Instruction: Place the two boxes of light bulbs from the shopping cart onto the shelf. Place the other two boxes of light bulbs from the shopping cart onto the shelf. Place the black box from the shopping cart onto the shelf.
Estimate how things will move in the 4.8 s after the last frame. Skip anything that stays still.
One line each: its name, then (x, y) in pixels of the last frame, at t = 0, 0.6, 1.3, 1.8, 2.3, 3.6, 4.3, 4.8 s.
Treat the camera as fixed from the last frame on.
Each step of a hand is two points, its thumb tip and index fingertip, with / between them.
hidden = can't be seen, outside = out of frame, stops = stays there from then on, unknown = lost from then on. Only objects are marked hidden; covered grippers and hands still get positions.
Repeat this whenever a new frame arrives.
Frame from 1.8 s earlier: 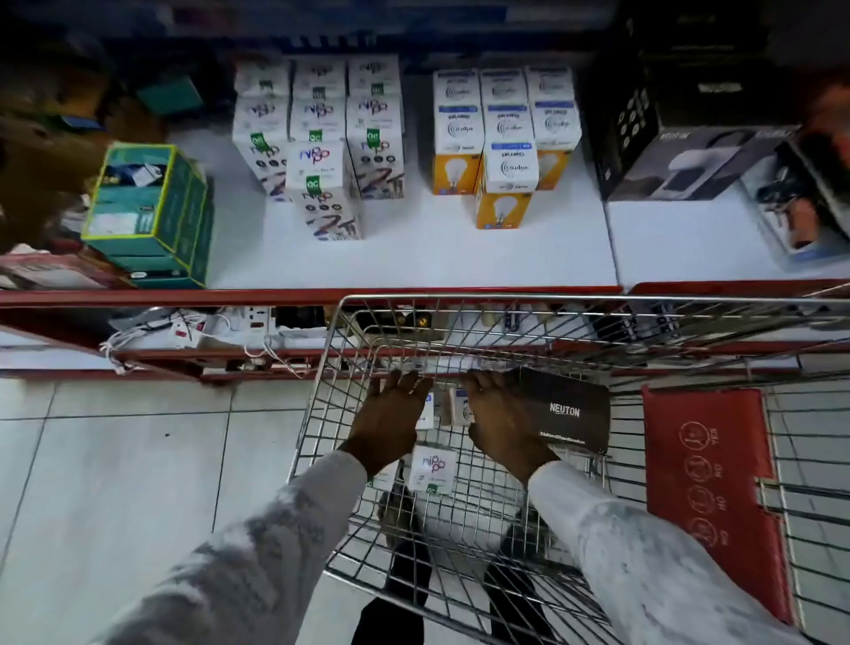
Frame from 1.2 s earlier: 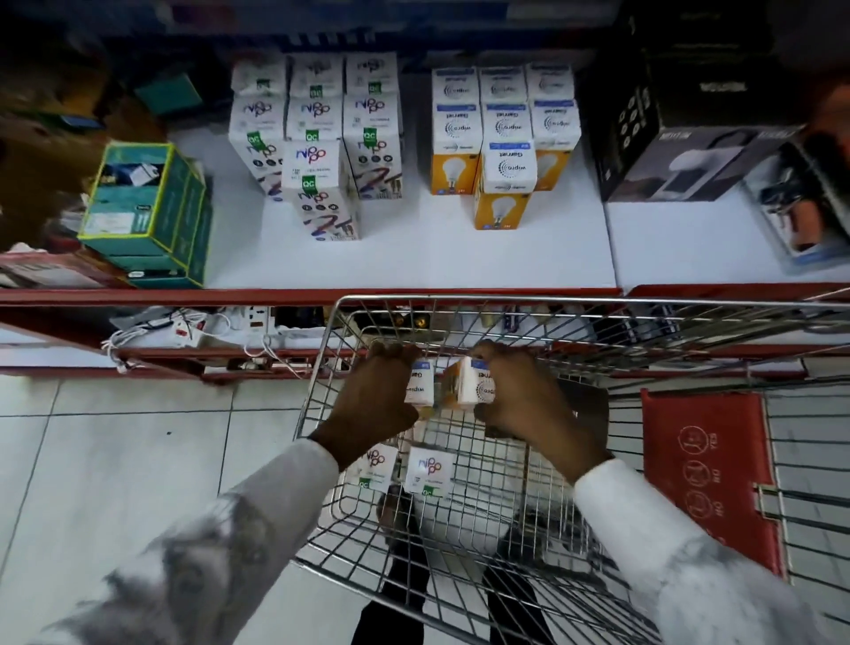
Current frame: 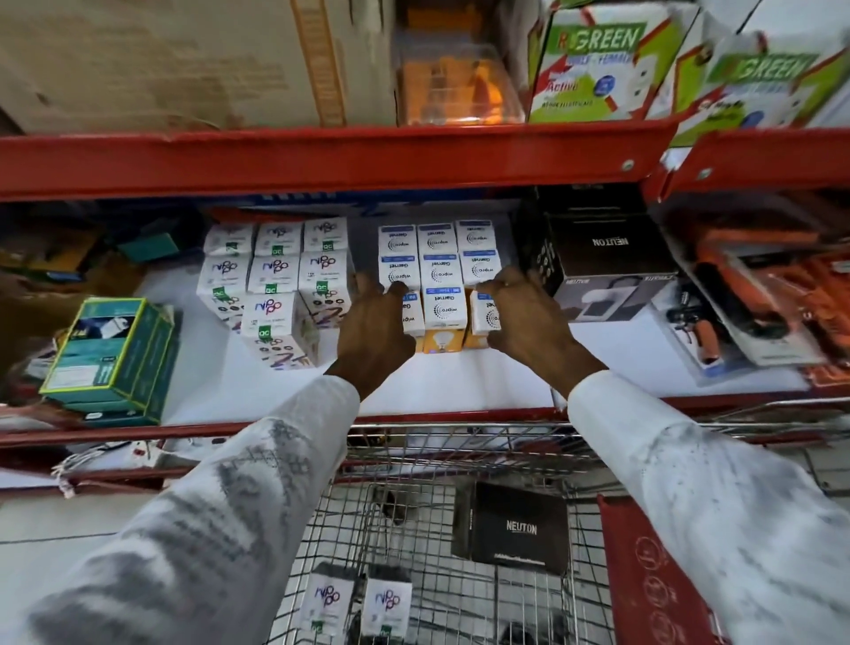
white Nigo light bulb box: (325, 602) (325, 602) (314, 620) (246, 534) (187, 354) (221, 341) stops
white Nigo light bulb box: (386, 606) (386, 606) (379, 603) (356, 511) (313, 339) (324, 334) stops
black Neuton box: (513, 527) (513, 527) (513, 527) (513, 527) (513, 527) (507, 533) (548, 534) (667, 423)
left hand: (402, 343)/(403, 295) (354, 511)/(384, 450) (307, 618)/(340, 569) (236, 571)/(256, 465) (187, 394)/(188, 320) (455, 559)/(441, 489) (496, 525)/(503, 531) (565, 392)/(564, 401)
right hand: (495, 338)/(481, 285) (455, 465)/(451, 406) (385, 641)/(382, 581) (357, 554)/(355, 459) (295, 376)/(307, 303) (526, 559)/(548, 499) (615, 500)/(589, 513) (792, 379)/(751, 396)

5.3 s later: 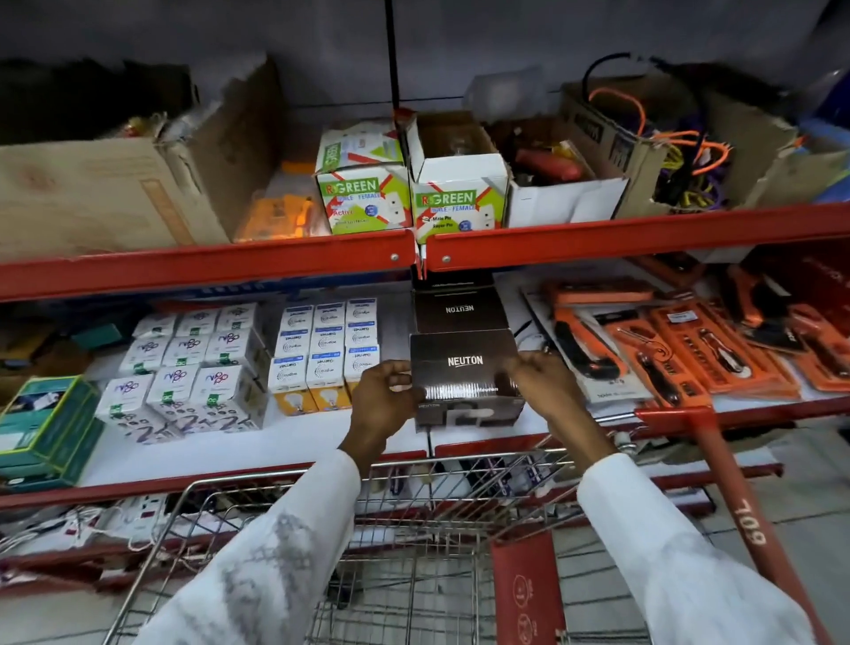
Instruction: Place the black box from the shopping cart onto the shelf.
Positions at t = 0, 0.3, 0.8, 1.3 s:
left hand: (421, 395)/(415, 374) (438, 387)/(423, 373) (441, 389)/(424, 372) (410, 391)/(393, 381)
right hand: (509, 359)/(502, 372) (505, 372)/(509, 358) (513, 379)/(508, 358) (514, 362)/(525, 338)

